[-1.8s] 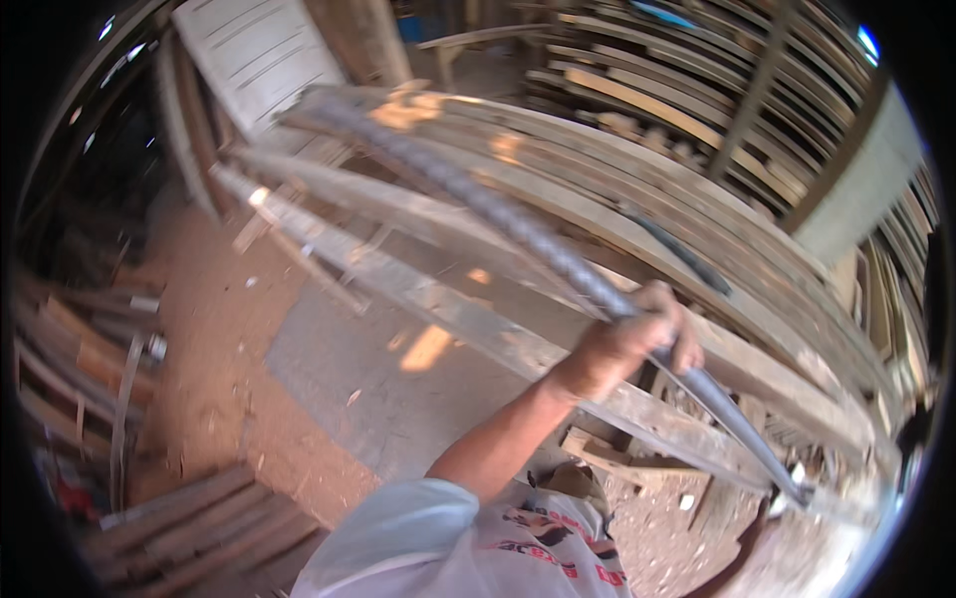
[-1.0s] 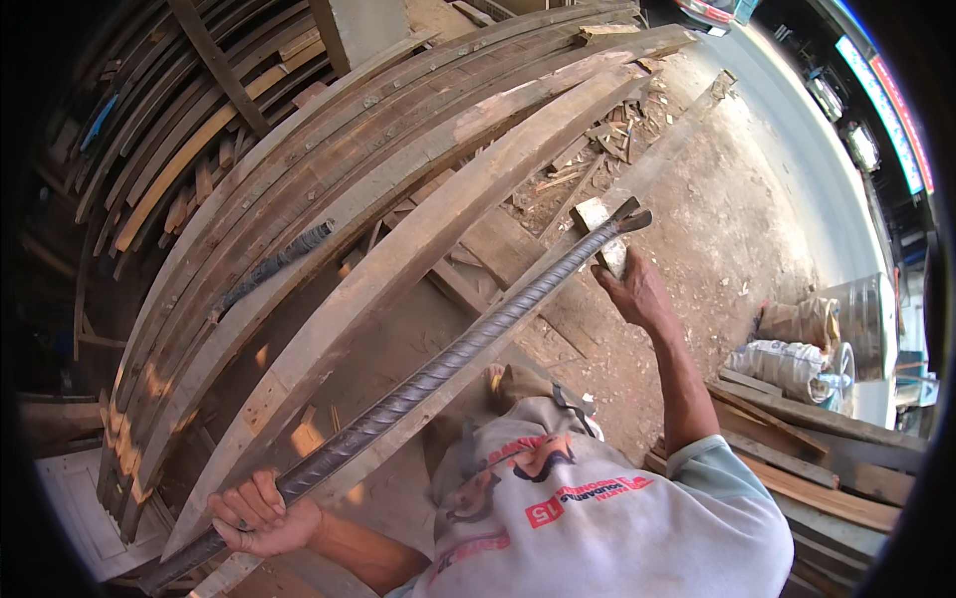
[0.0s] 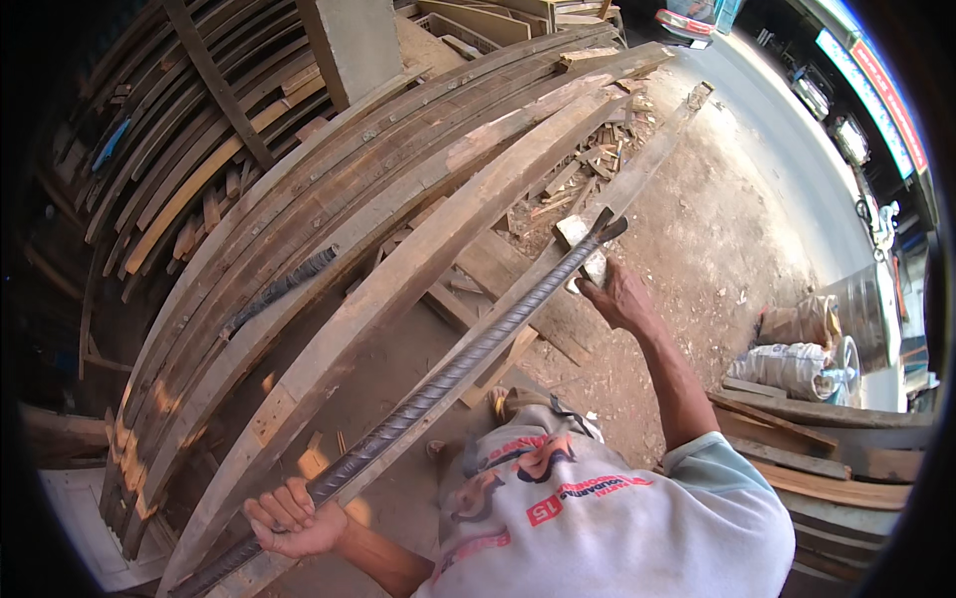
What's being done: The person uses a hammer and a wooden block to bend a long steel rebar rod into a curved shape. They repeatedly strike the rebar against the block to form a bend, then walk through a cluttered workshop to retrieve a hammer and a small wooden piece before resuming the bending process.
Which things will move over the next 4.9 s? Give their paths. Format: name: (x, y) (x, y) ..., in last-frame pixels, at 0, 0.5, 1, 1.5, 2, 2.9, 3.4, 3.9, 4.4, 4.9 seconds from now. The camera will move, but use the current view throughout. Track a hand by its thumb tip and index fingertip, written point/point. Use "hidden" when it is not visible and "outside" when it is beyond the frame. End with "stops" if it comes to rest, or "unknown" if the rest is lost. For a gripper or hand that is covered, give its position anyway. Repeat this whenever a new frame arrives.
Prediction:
ribbed steel rebar crowbar: (441, 384) (448, 396) (451, 388) (428, 347) (425, 354) (440, 517) (432, 513) (479, 497) (666, 309) (680, 158)
small wooden block: (586, 251) (583, 250) (580, 250) (582, 250) (597, 278) (575, 233) (476, 402) (508, 455) (760, 284) (741, 270)
left hand: (246, 517)/(275, 524) (259, 534)/(288, 540) (275, 518)/(301, 529) unknown
right hand: (584, 284)/(608, 279) (582, 282)/(604, 272) (582, 287)/(608, 279) (584, 272)/(590, 282) (601, 277)/(594, 292) (566, 247)/(559, 206) (500, 434)/(493, 396) (525, 485)/(513, 448) (759, 300)/(740, 280) (740, 276)/(735, 282)

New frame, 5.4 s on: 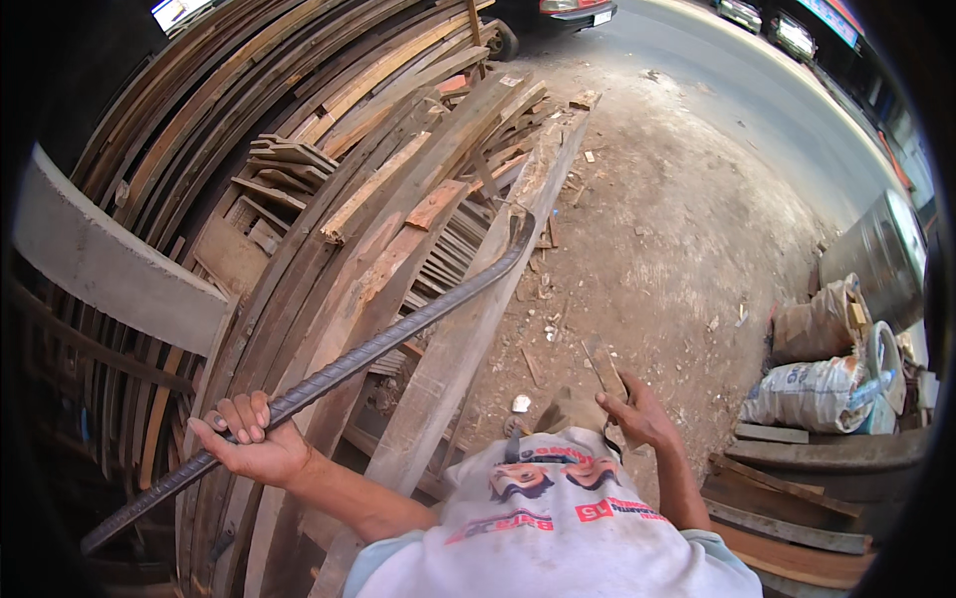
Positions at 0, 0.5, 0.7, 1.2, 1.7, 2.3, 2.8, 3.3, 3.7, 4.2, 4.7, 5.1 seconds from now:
ribbed steel rebar crowbar: (356, 360) (364, 350) (355, 344) (332, 300) (328, 250) (337, 304) (370, 313) (392, 312) (398, 330) (345, 358) (367, 411) (360, 400)
small wooden block: (606, 381) (602, 328) (581, 326) (541, 285) (519, 251) (527, 256) (526, 245) (517, 246) (517, 246) (505, 248) (519, 240) (524, 242)
left hand: (190, 421)/(224, 430) (184, 407)/(213, 419) (189, 389)/(215, 403) (143, 318)/(171, 332) (108, 234)/(132, 261) (129, 330)/(159, 359) (118, 391)/(157, 409) (124, 474)/(183, 478) (167, 479)/(211, 486) unknown
right hand: (600, 398)/(614, 375) (604, 350)/(613, 329) (588, 349)/(595, 325) (559, 313)/(556, 267) (528, 276)/(543, 248) (541, 282)/(545, 242) (537, 268)/(549, 235) (531, 270)/(542, 238) (533, 272)/(543, 240) (525, 272)/(537, 249) (531, 264)/(546, 245) (531, 265)/(551, 245)

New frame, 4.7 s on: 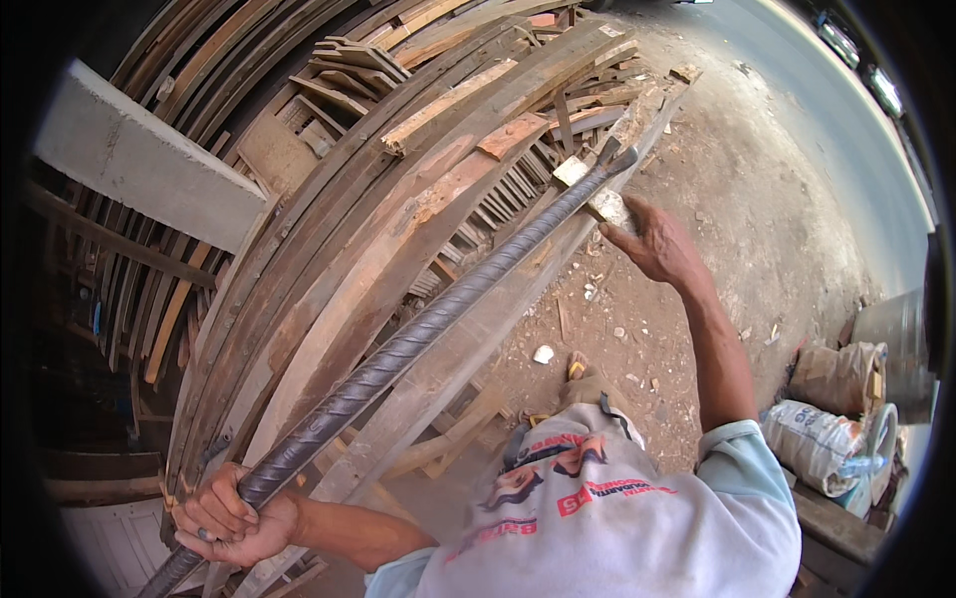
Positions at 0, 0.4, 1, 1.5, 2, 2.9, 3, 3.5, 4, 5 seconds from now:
ribbed steel rebar crowbar: (403, 347) (398, 334) (414, 361) (419, 372) (439, 353) (402, 343) (403, 357) (451, 355) (467, 405) outside
small wooden block: (599, 199) (603, 202) (602, 202) (600, 201) (604, 211) (610, 204) (604, 199) (604, 200) (610, 180) (337, 538)
left hand: (185, 526)/(219, 533) (141, 526)/(177, 532) (205, 517)/(238, 526) (227, 529)/(260, 536) (230, 532)/(261, 538) (144, 548)/(183, 552) (148, 571)/(191, 576) (279, 506)/(307, 516) (338, 514)/(358, 516) (410, 593)/(427, 594)
right hand: (608, 228)/(624, 211) (607, 229)/(629, 213) (608, 230)/(628, 214) (607, 227)/(631, 217) (603, 244)/(608, 231) (629, 233)/(645, 219) (626, 232)/(638, 215) (629, 231)/(643, 213) (633, 198)/(626, 144) (364, 533)/(349, 502)

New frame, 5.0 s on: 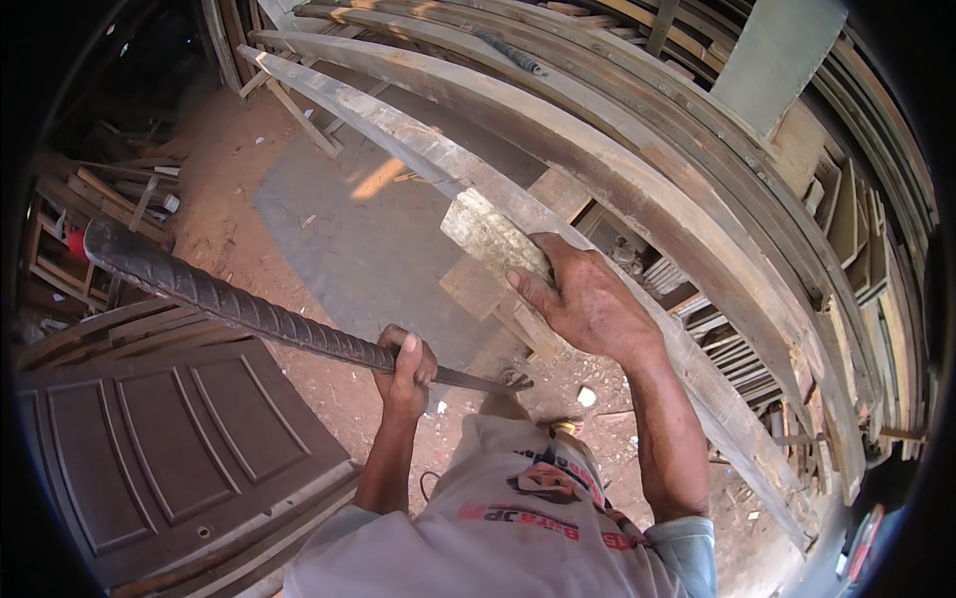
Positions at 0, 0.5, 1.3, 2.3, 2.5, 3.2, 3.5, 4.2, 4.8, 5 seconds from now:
ribbed steel rebar crowbar: (336, 344) (356, 376) (714, 486) (775, 355) (788, 346) (859, 347) (838, 349) (787, 411) (733, 353) (741, 365)
small wooden block: (496, 244) (504, 384) (792, 583) (740, 532) (740, 530) (778, 497) stops
left hand: (411, 336)/(408, 355) (392, 372)/(409, 387) (823, 463)/(803, 449) (859, 124)/(854, 193) (878, 119)/(873, 182) unknown
right hand: (525, 294)/(550, 264) (506, 390)/(510, 370) (771, 592)/(784, 565) (716, 555)/(737, 545) (713, 555)/(736, 545) (748, 520)/(775, 513) (750, 515)/(776, 511) (752, 513)/(779, 508) stops

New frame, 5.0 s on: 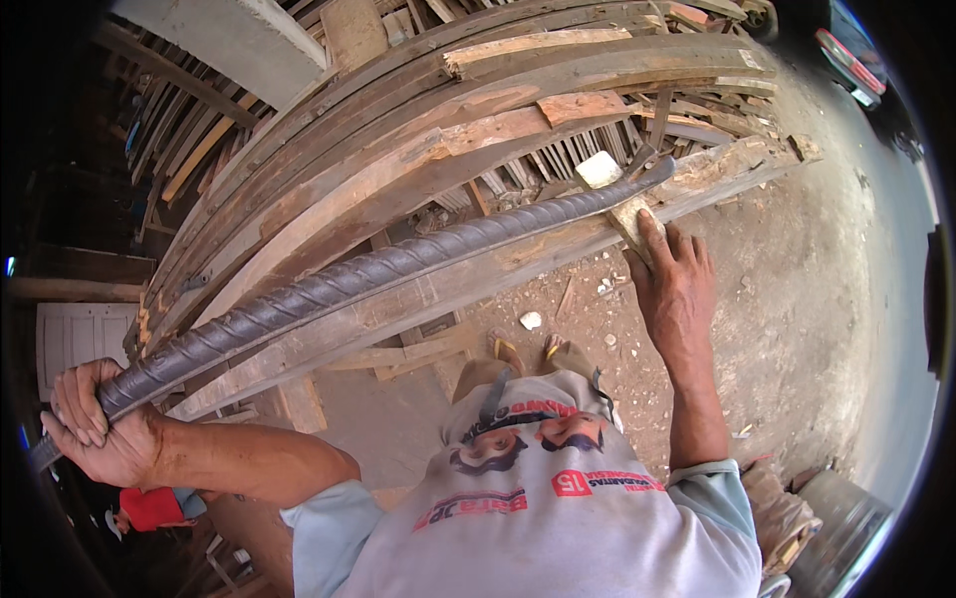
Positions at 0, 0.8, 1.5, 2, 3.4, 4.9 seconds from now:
ribbed steel rebar crowbar: (351, 280) (336, 302) (312, 376) (391, 333) (452, 325) (448, 404)
left hand: (47, 404)/(74, 435) (134, 384)/(162, 396) (151, 459)/(173, 468) (166, 444)/(193, 458) (247, 431)/(264, 446) (377, 463)/(392, 469)
right hand: (638, 256)/(649, 215) (644, 251)/(660, 214) (645, 251)/(661, 210) (636, 259)/(654, 216) (644, 252)/(659, 211) (602, 63)/(593, 54)

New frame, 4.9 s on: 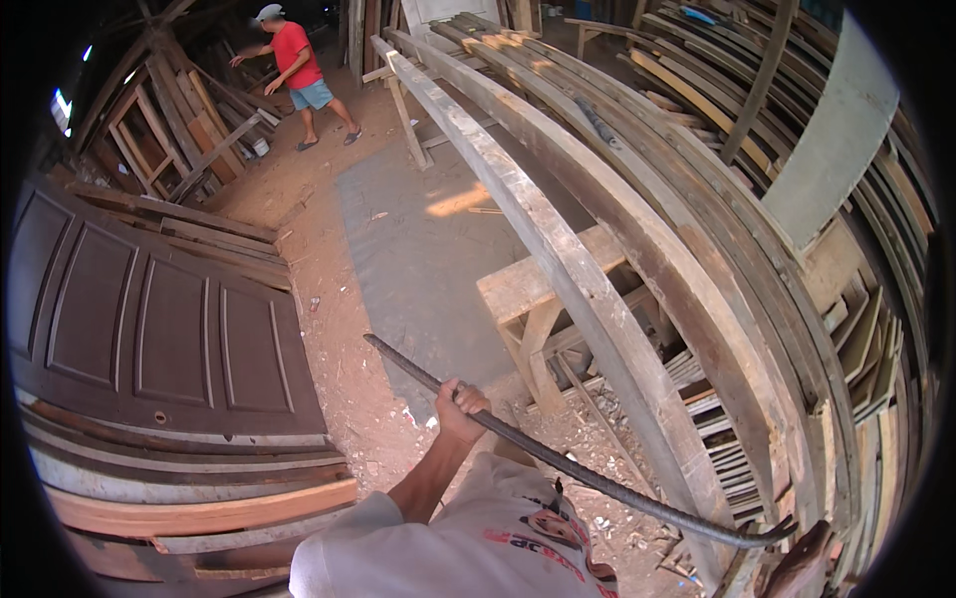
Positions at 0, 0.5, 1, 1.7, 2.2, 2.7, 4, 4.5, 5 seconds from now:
ribbed steel rebar crowbar: (541, 451) (535, 438) (550, 447) (624, 446) (707, 480) (786, 533) hidden (787, 586) hidden
small wooden block: hidden hidden (740, 573) (750, 580) (720, 595) outside outside outside outside
left hand: (454, 376)/(453, 395) (463, 368)/(461, 385) (453, 357)/(449, 373) (506, 231)/(506, 263) (674, 270)/(655, 304) unknown
right hand: (819, 531)/(824, 522) (775, 264)/(807, 213) (593, 480)/(606, 466) (745, 596)/outside outside outside outside stops

